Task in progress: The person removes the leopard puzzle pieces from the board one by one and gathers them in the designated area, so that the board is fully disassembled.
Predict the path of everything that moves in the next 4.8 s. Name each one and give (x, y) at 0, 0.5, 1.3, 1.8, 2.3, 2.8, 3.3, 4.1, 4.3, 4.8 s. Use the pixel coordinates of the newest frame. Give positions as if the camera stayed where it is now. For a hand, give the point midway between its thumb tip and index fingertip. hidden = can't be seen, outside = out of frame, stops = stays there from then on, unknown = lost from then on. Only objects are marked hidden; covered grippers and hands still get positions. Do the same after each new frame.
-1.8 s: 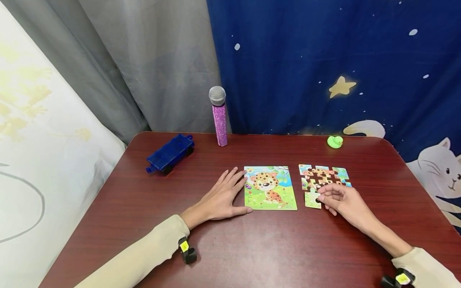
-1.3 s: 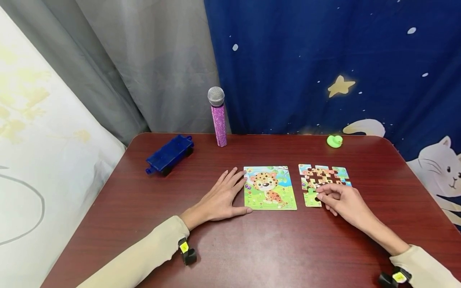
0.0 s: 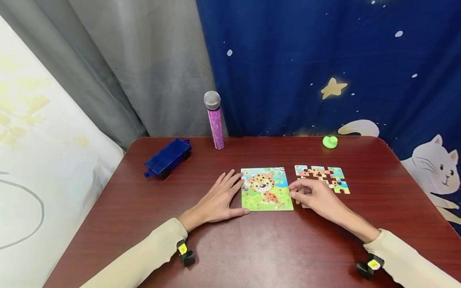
right hand: (286, 193) (268, 196) (266, 200) (266, 201) (267, 200) (267, 197) (267, 196) (268, 196) stops

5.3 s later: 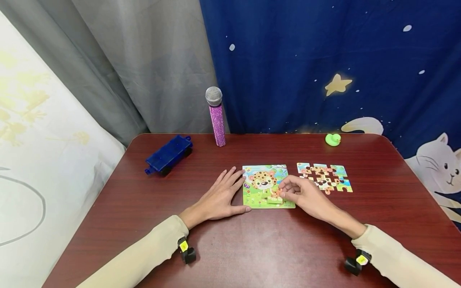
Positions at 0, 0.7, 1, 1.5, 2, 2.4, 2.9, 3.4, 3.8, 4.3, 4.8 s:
leopard paws edge puzzle piece: (274, 197) (283, 195) (290, 192) (305, 190) (322, 193) (331, 197) (332, 199) (330, 199) (332, 195) stops
right hand: (275, 193) (285, 191) (293, 188) (308, 186) (325, 190) (332, 193) (332, 194) (332, 194) (323, 193) (298, 195) (281, 197)

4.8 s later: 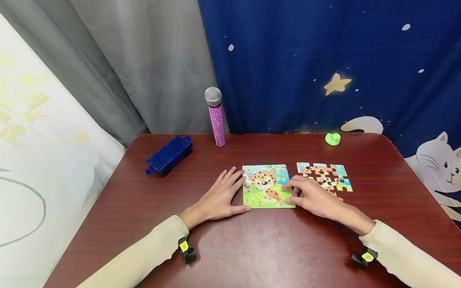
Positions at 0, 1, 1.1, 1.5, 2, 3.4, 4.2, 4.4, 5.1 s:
light green corner puzzle piece: (285, 198) (285, 194) (284, 193) (282, 194) (283, 195) (289, 189) (313, 188) (321, 188) (345, 193)
right hand: (281, 196) (277, 194) (277, 192) (278, 190) (278, 189) (287, 183) (312, 183) (319, 181) (342, 185)

